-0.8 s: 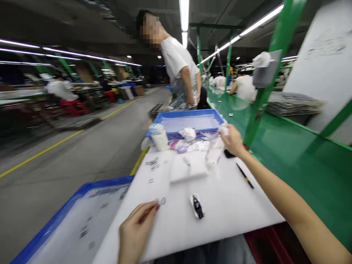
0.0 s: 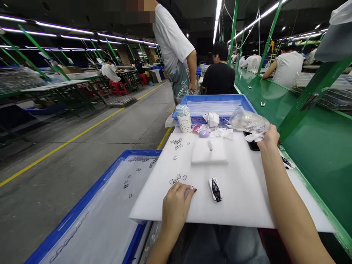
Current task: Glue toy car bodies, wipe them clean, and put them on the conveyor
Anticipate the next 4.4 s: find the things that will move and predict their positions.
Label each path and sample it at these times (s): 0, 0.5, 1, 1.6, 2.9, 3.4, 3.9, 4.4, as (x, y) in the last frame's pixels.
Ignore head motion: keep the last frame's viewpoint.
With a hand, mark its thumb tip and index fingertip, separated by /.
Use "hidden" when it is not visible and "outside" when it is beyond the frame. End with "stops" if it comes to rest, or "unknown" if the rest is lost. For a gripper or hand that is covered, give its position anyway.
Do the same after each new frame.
white wiping cloth: (257, 133) (243, 120) (276, 158) (278, 200) (219, 189) (230, 186) (227, 189) (226, 191)
clear plastic bottle with white cap: (246, 122) (238, 137) (238, 133) stops
small black-rimmed clear window piece: (192, 188) (195, 187) (194, 187) (193, 186) (208, 190) (207, 189) (215, 191) hidden
left hand: (191, 188)/(191, 189) (196, 187)/(194, 185) (196, 186)/(197, 189) (194, 185)/(194, 188) (208, 189)/(210, 187) (209, 189)/(210, 188) (214, 191)/(216, 186) (213, 191)/(213, 183)
right hand: (266, 118)/(261, 119) (240, 121)/(241, 116) (285, 140)/(284, 142) (280, 178)/(281, 189) (220, 190)/(213, 188) (231, 188)/(225, 185) (226, 187)/(222, 186) (222, 188)/(220, 188)

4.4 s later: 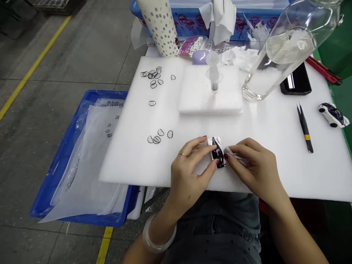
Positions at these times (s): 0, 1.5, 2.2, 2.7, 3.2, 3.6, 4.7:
black and white toy car: (217, 152) (215, 158) outside outside outside outside hidden
black and white toy car: (333, 115) (333, 115) (333, 115) (336, 116) (209, 158) (223, 164) (225, 162)
white wiping cloth: (232, 153) (230, 168) (281, 139) stops
glue syringe: (213, 72) (213, 72) (213, 72) (213, 72) (213, 72) (216, 77) (277, 158)
left hand: (214, 157)/(216, 147) (211, 161)/(220, 141) (207, 157)/(216, 145) (208, 157)/(216, 149) (207, 163)/(215, 148) (224, 174)/(222, 150) (227, 169)/(227, 154)
right hand: (228, 154)/(226, 152) (238, 168)/(231, 161) outside (333, 120)/(351, 104) (225, 148)/(217, 143) (215, 94)/(215, 83) unknown

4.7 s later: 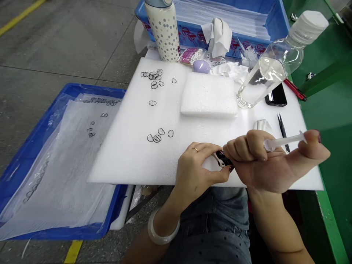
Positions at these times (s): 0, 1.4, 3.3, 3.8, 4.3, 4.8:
black and white toy car: (322, 64) (322, 64) (322, 64) (312, 94) (303, 120) (303, 121)
white wiping cloth: (262, 126) (262, 126) (262, 126) (262, 126) (262, 126) (294, 145)
glue syringe: (269, 145) outside (232, 92) stops
right hand: (339, 115)/(267, 159) (286, 53)/(249, 102) unknown

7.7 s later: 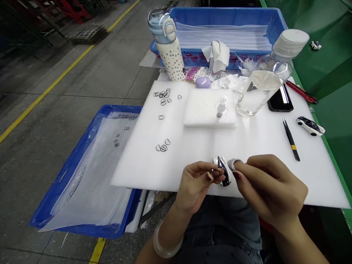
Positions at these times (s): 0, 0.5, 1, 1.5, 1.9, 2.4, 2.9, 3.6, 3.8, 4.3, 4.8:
black and white toy car: (222, 170) (222, 170) (222, 170) (222, 170) (222, 168) (222, 170) (221, 170) (222, 171) (223, 171) (223, 172) outside
white wiping cloth: (233, 164) (221, 177) (230, 170) (255, 171) (243, 173) (237, 172) (236, 172) (233, 174) (226, 179) (260, 142) (260, 142)
left hand: (216, 174)/(215, 168) (219, 173)/(217, 168) (217, 171)/(217, 167) (213, 173)/(215, 169) (225, 177)/(229, 173) (220, 174)/(221, 165) (219, 174)/(220, 165) (222, 177)/(229, 163) (216, 174)/(228, 162) (204, 168)/(224, 156) (208, 169)/(222, 164)
right hand: (240, 171)/(234, 168) (228, 183)/(221, 179) (236, 176)/(229, 172) (257, 171)/(250, 168) (237, 172)/(235, 169) (231, 172)/(229, 170) (230, 173)/(230, 171) (236, 181)/(232, 176) (226, 185)/(221, 178) (223, 173)/(227, 150) outside

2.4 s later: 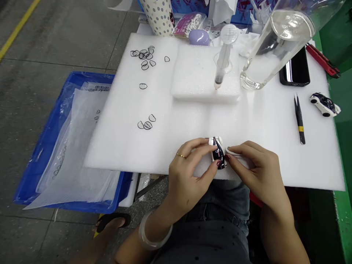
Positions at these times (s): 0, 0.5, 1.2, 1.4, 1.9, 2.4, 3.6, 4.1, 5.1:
black and white toy car: (218, 153) (217, 152) (218, 153) (218, 153) (220, 155) outside outside hidden hidden
black and white toy car: (325, 105) (325, 105) (325, 105) (325, 105) (325, 105) (325, 105) (217, 155) (223, 154) (223, 151)
white wiping cloth: (235, 155) (233, 155) (230, 158) (222, 162) (268, 120) stops
glue syringe: (224, 56) (224, 56) (224, 56) (224, 56) (224, 56) (224, 56) (227, 62) (251, 110) (282, 150)
left hand: (215, 157)/(218, 147) (214, 157)/(216, 147) (217, 160)/(227, 144) (211, 156)/(226, 144) (197, 150)/(222, 136) (202, 151)/(218, 146) (214, 174)/(223, 141) (230, 172)/(225, 146) (229, 160)/(225, 148)
right hand: (229, 155)/(226, 152) (227, 156)/(227, 154) (233, 165)/(229, 159) (222, 169)/(216, 162) (219, 155)/(225, 129) outside (219, 79)/(221, 88) (242, 111)/(233, 128) unknown

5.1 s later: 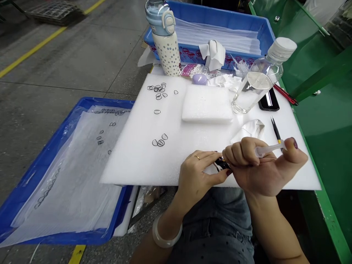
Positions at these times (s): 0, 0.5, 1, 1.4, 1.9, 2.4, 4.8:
black and white toy car: (222, 164) (222, 164) (222, 164) (220, 171) (216, 162) hidden (216, 160)
white wiping cloth: (249, 131) (249, 131) (249, 131) (249, 131) (245, 139) (234, 175) hidden
glue syringe: (260, 152) (261, 153) (261, 153) (228, 92) (213, 97) stops
left hand: (230, 167)/(226, 158) (228, 168)/(225, 157) (230, 167)/(224, 156) (224, 180)/(223, 160) (214, 171)/(223, 157) (236, 155)/(238, 159) (151, 142)/(158, 140)
right hand: (305, 128)/(259, 164) (304, 130)/(260, 166) (302, 132)/(259, 167) (243, 61)/(218, 103) (255, 127)/(258, 132) (245, 165)/(239, 149) unknown

